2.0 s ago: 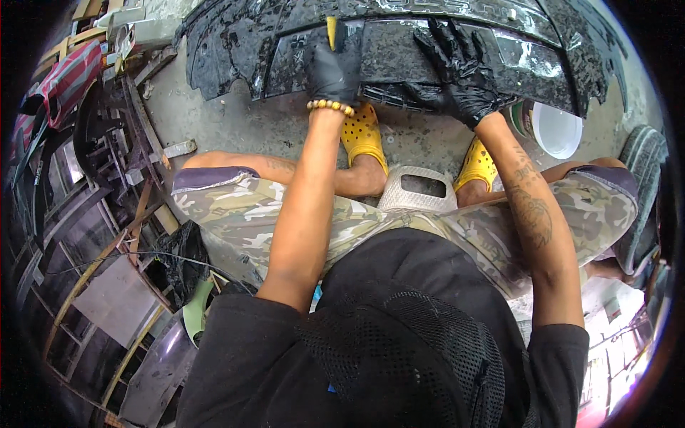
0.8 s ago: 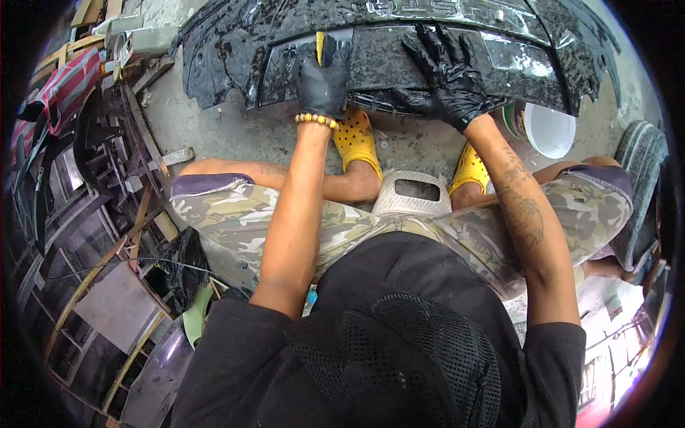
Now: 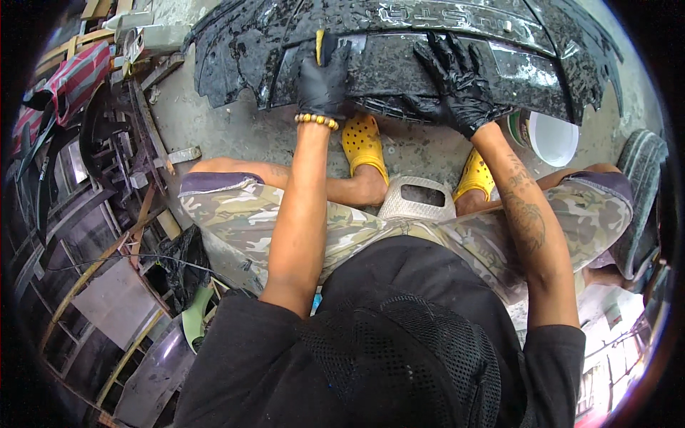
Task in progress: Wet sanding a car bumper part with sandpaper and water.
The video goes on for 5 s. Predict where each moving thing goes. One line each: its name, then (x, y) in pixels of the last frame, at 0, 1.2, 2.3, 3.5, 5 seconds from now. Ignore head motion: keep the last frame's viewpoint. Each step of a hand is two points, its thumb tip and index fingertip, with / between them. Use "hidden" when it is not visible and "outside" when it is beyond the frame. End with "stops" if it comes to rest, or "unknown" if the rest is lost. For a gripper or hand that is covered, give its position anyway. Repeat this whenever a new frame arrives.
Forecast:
folded yellow and black sandpaper: (320, 44) (338, 39) (326, 51) (338, 46) (336, 63)
left hand: (349, 44)/(333, 37) (356, 47)/(338, 46) (350, 52)/(335, 54) (358, 49)/(336, 43) (353, 52)/(336, 44)

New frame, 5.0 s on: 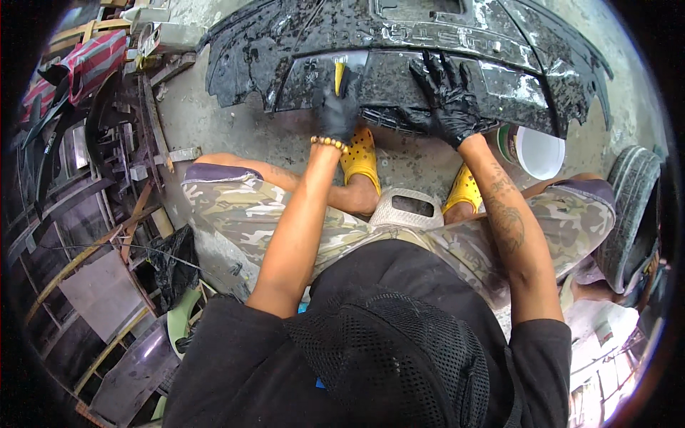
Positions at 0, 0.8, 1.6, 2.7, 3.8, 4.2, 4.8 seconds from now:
folded yellow and black sandpaper: (339, 76) (364, 79) (349, 56) (385, 49) (398, 56) (394, 89) (400, 58)
left hand: (356, 67)/(341, 58) (380, 75)/(367, 62) (364, 70)/(345, 69) (398, 68)/(387, 54) (403, 71)/(399, 54) (405, 87)/(406, 69) (410, 72)/(407, 58)
right hand: (410, 107)/(414, 62) (410, 104)/(412, 60) (406, 105)/(411, 61) (478, 83)/(499, 65) (468, 77)/(478, 63) stops

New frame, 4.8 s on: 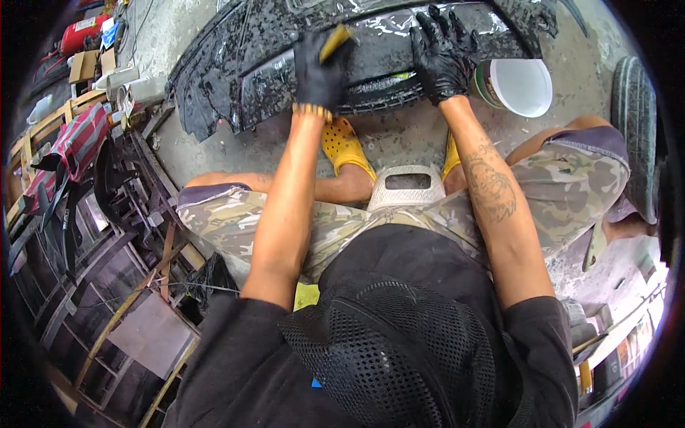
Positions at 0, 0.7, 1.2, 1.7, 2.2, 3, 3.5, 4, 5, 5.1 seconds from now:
folded yellow and black sandpaper: (335, 42) (334, 28) (350, 68) (350, 44) (345, 31) (363, 49) (365, 59) (319, 48) (188, 43) (187, 40)
left hand: (350, 51)/(341, 39) (353, 50)/(340, 38) (361, 57)/(350, 44) (359, 44)/(350, 34) (360, 46)/(350, 30) (370, 48)/(361, 31) (374, 56)/(370, 40) (284, 15)/outside (227, 33)/(211, 10) (225, 23)/(204, 4)
right hand: (414, 34)/(421, 14) (414, 33)/(423, 16) (413, 33)/(422, 17) (412, 33)/(420, 14) (414, 33)/(421, 16) (417, 30)/(422, 14) (417, 31)/(422, 18) (363, 63)/(371, 18) (506, 74)/(511, 76) (519, 74)/(518, 88)

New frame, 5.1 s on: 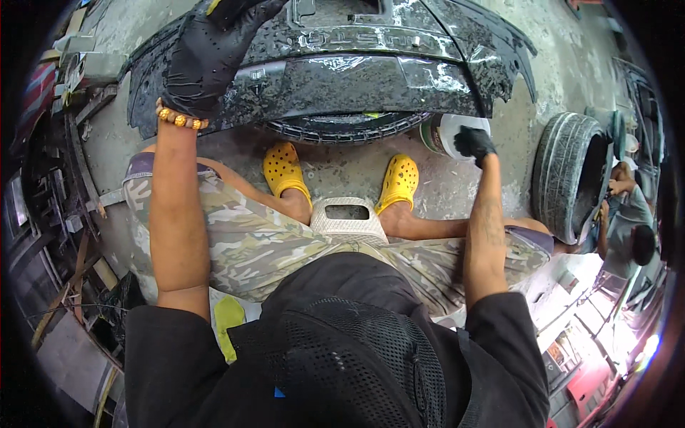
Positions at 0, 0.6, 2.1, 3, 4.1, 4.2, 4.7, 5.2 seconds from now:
folded yellow and black sandpaper: (217, 5) hidden (193, 11) (260, 26) (276, 103) (282, 77) (277, 69) (286, 102)
left hand: (269, 8)/outside (252, 2)/outside (232, 10)/outside (281, 49)/(275, 26) (291, 88)/(280, 77) (295, 84)/(285, 74) (286, 86)/(274, 82) (299, 96)/(289, 81)
right hand: (460, 126)/(456, 136) (253, 142)/(248, 100) (304, 105)/(321, 64) (385, 109)/(418, 85) (423, 68)/(437, 51) (420, 72)/(436, 55) (419, 72)/(435, 54) (410, 72)/(427, 50)

